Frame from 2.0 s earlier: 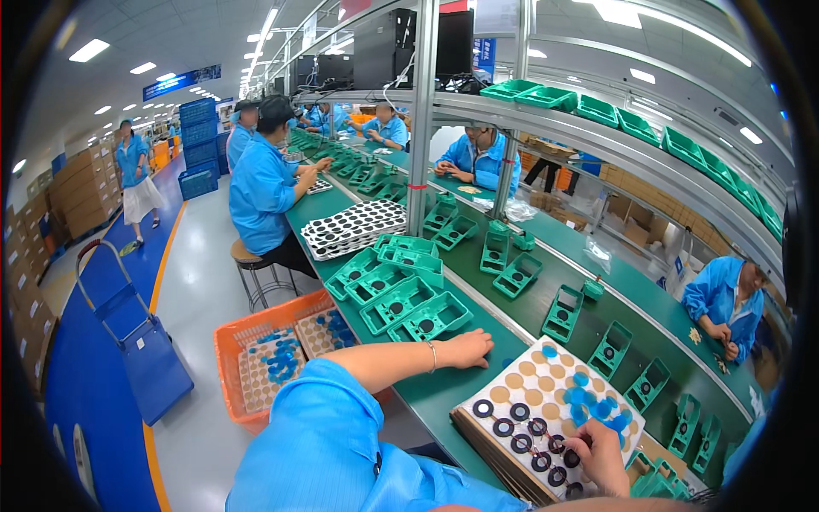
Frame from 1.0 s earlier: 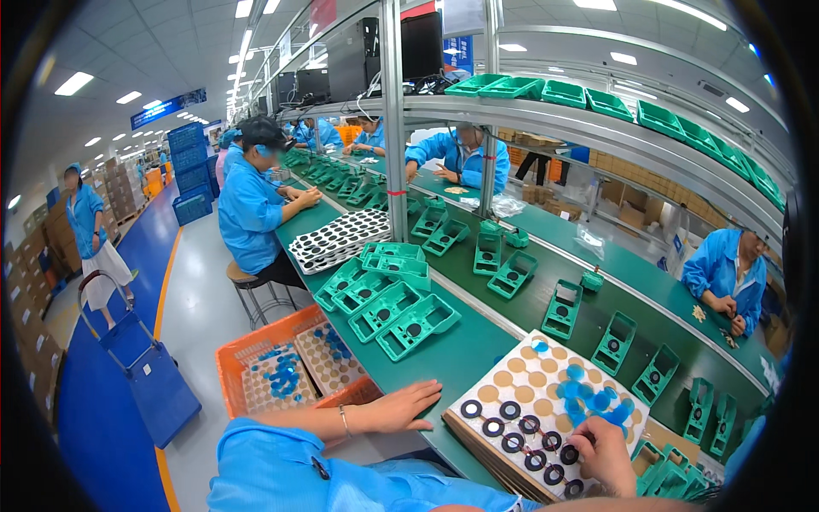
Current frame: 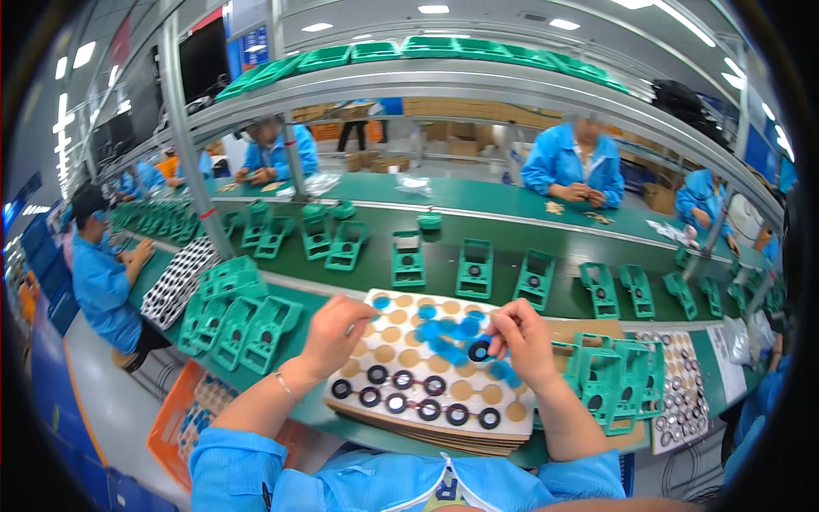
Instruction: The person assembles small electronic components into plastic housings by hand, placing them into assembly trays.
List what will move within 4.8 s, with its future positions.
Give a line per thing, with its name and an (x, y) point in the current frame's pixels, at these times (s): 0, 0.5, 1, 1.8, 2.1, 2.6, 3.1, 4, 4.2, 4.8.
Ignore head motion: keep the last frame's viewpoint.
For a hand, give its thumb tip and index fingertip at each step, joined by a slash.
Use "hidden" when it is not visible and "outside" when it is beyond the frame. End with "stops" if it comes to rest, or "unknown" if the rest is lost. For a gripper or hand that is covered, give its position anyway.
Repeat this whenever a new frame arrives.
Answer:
round black speaker with wire: (480, 349) (503, 336) (502, 325) (500, 308) (497, 309) (529, 290) (528, 289) (516, 282) (522, 280) (494, 303)
green plastic housing: (408, 259) (408, 259) (408, 259) (408, 259) (408, 259) (408, 259) (408, 259) (430, 245) (462, 251) (494, 302)
left hand: (366, 320)/(372, 314) (472, 325)/(471, 316) (485, 303)/(487, 302) (482, 298)/(484, 306) (482, 306)/(482, 311) (471, 324)/(472, 326) (461, 318)/(459, 316) (426, 244)/(423, 246) (452, 247)/(451, 253) (481, 311)/(480, 296)
right hand: (496, 318)/(496, 323) (518, 300)/(515, 308) (482, 326)/(491, 294) (497, 324)/(498, 292) (494, 325)/(493, 295) (524, 305)/(528, 278) (527, 303)/(524, 277) (514, 296)/(519, 278) (522, 295)/(527, 279) (500, 318)/(495, 300)

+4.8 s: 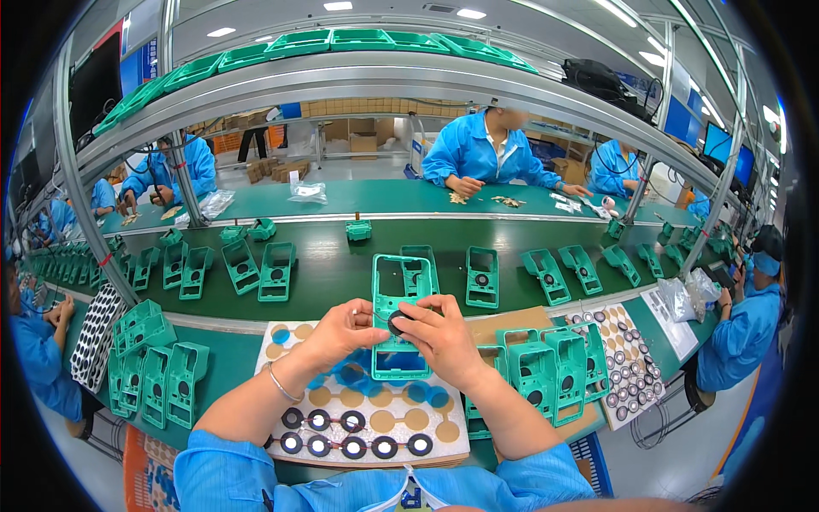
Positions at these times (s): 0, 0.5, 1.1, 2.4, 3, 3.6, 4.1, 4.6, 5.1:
round black speaker with wire: (399, 323) (396, 317) (411, 319) hidden hidden hidden hidden (395, 297) (395, 297)
round black speaker with wire: (420, 444) (420, 444) (420, 444) hidden (414, 334) (386, 331) (385, 338) (396, 336) (446, 290)
green plastic housing: (402, 316) (400, 310) (413, 303) (403, 286) stops
left hand: (387, 334)/(384, 315) (385, 329)/(383, 309) (390, 330)/(389, 305) (387, 455)/(391, 445) (363, 322)/(367, 308) (357, 312)/(364, 309) (362, 333)/(366, 336) (384, 335)/(388, 338) (383, 276)/(382, 279)
right hand: (410, 336)/(400, 320) (410, 325)/(412, 303) (408, 317)/(405, 307) (389, 384)/(395, 374) (399, 353)/(397, 325) (379, 348)/(383, 326) (382, 354)/(380, 327) (406, 353)/(396, 320) (444, 306)/(445, 273)

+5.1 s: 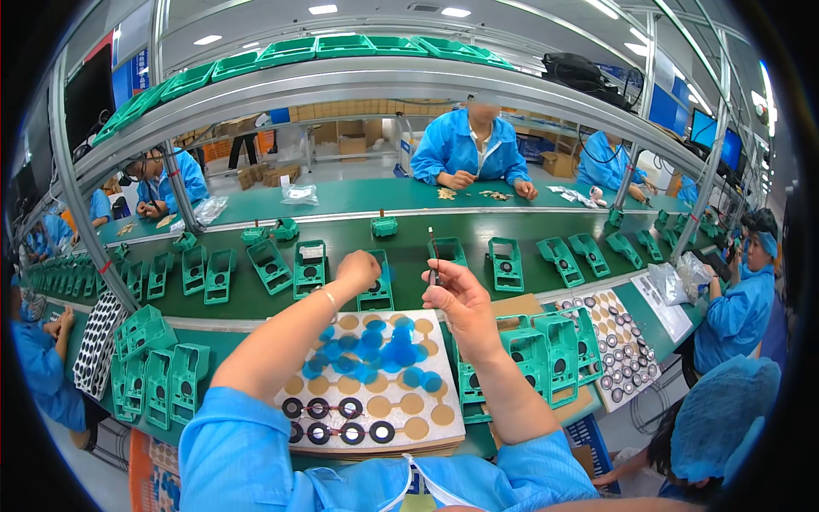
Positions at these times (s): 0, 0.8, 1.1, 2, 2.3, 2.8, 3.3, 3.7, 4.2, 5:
round black speaker with wire: (433, 275) (424, 284) (421, 285) (416, 290) (418, 291) (425, 280) (409, 290) (402, 305) (391, 311) (386, 307)
green plastic housing: (310, 269) (310, 269) (310, 269) (310, 269) (310, 269) (336, 268) (369, 280) (388, 307) (392, 302) (385, 296)
left hand: (375, 270)/(374, 274) (373, 349)/(371, 346) (367, 351)/(376, 351) (347, 372)/(360, 367) (323, 281)/(322, 277) (328, 287)/(319, 288) (346, 306)/(353, 301) (377, 341)/(388, 325) (380, 347)/(377, 319) (376, 341)/(372, 315)
right hand: (433, 292)/(432, 261) (424, 300)/(421, 269) (421, 302)/(419, 270) (415, 308)/(410, 278) (418, 303)/(418, 273) (425, 296)/(427, 272) (412, 307)/(414, 287) (409, 322)/(408, 298) (400, 327)/(393, 308) (396, 323)/(395, 298)

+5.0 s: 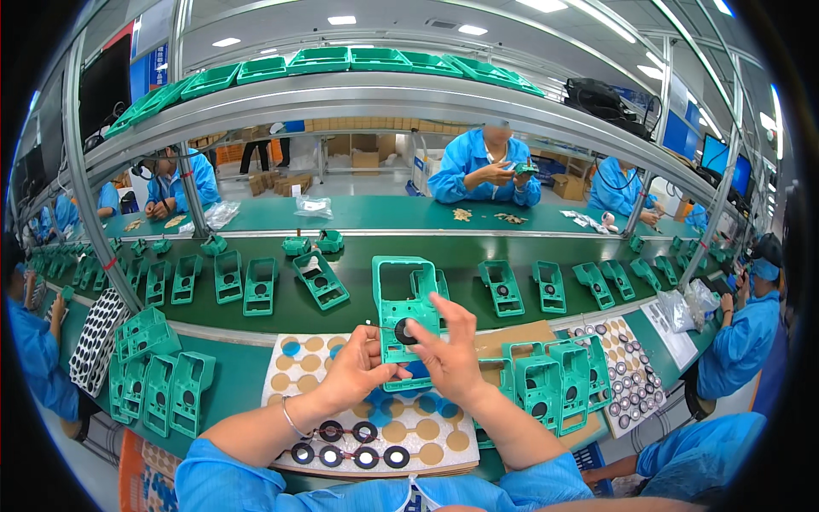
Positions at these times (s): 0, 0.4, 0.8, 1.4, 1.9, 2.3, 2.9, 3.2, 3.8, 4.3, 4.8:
round black speaker with wire: (407, 332) (417, 343) (418, 341) (482, 287) (486, 297) (494, 297) (511, 299) stops
round black speaker with wire: (330, 431) (330, 431) (330, 431) (330, 431) (330, 431) (352, 402) (383, 356) (385, 358) (399, 345) (410, 351) (408, 344)
green plastic housing: (408, 321) (419, 324) (420, 325) (480, 282) (486, 295) (504, 295) stops
green plastic housing: (320, 279) (320, 279) (320, 279) (332, 281) (354, 281) stops
left hand: (395, 366)/(391, 338) (402, 376)/(398, 343) (398, 375)/(401, 343) (318, 284)/(315, 282) (360, 401)/(361, 397) (346, 435)/(352, 426) (319, 374)/(315, 374) (380, 328)/(374, 331) (373, 323)/(373, 327) (398, 348)/(399, 345) (393, 346)/(397, 343)
right hand: (415, 348)/(417, 323) (419, 342)/(417, 329) (416, 342)/(418, 325) (484, 277)/(493, 276) (486, 296)/(499, 289) (461, 298)/(464, 280) (376, 361)/(375, 351) (406, 342)/(381, 355) (409, 348)/(393, 328) (400, 360)/(405, 335) (412, 357)/(410, 333)

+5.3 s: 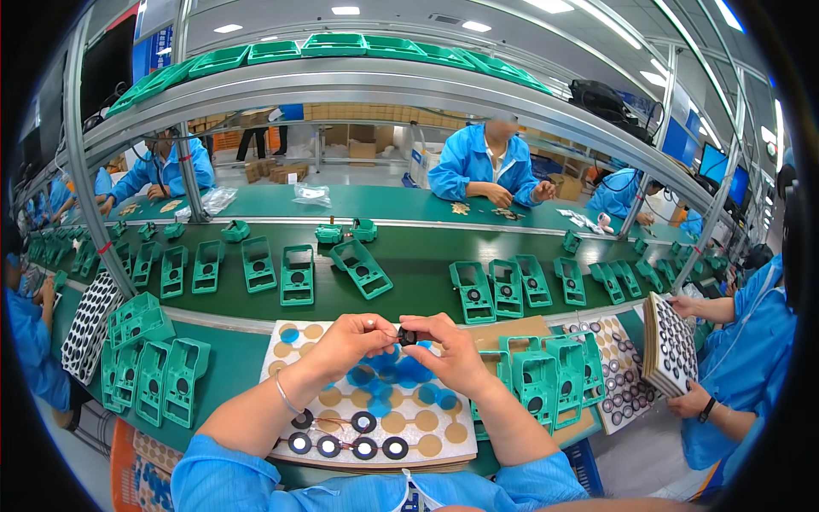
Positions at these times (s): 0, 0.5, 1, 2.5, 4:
round black speaker with wire: (407, 337) (446, 302) (444, 299) (398, 329) (379, 319)
green plastic housing: (361, 269) (361, 269) (379, 269) (401, 322) (394, 317)
left hand: (392, 333)/(396, 338) (373, 352)/(375, 352) (366, 274)/(354, 279) (386, 338)/(382, 330) (363, 333)/(364, 303)
right hand: (409, 351)/(407, 321) (449, 310)/(451, 286) (450, 307)/(452, 289) (408, 343)/(402, 327) (396, 320)/(405, 313)

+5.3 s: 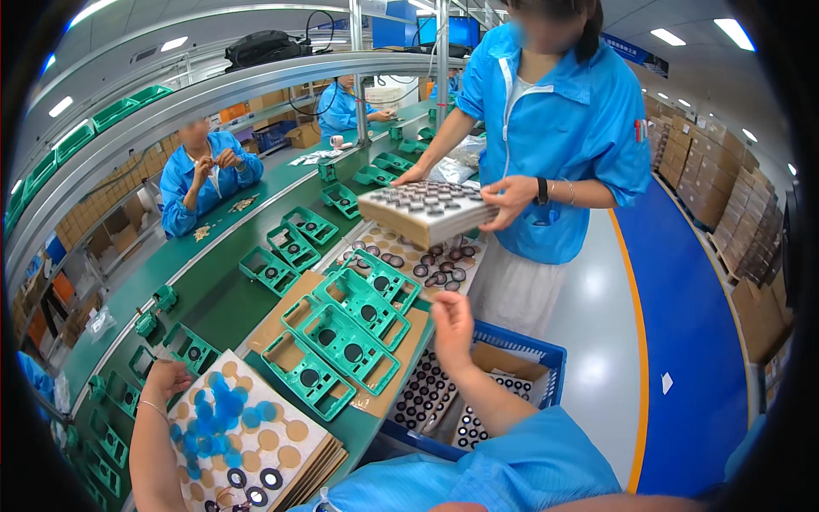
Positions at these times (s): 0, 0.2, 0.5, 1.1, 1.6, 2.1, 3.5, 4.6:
round black speaker with wire: (271, 479) (271, 479) (271, 479) (271, 479) (271, 479) (271, 479) hidden (222, 407)
left hand: (181, 363)/(181, 365) (176, 360)/(170, 355) (176, 366)/(166, 354) (194, 423)/(181, 401) (189, 437)/(179, 419) (187, 458)/(174, 440) (220, 473)/(213, 463) (219, 417)/(223, 417)
right hand: (435, 305)/(436, 297) (480, 288)/(481, 284) (463, 279)/(467, 275) (447, 233)/(448, 229) (286, 344)/(284, 340) (218, 334)/(219, 327) (266, 478)/(259, 473) (236, 422)/(210, 398)

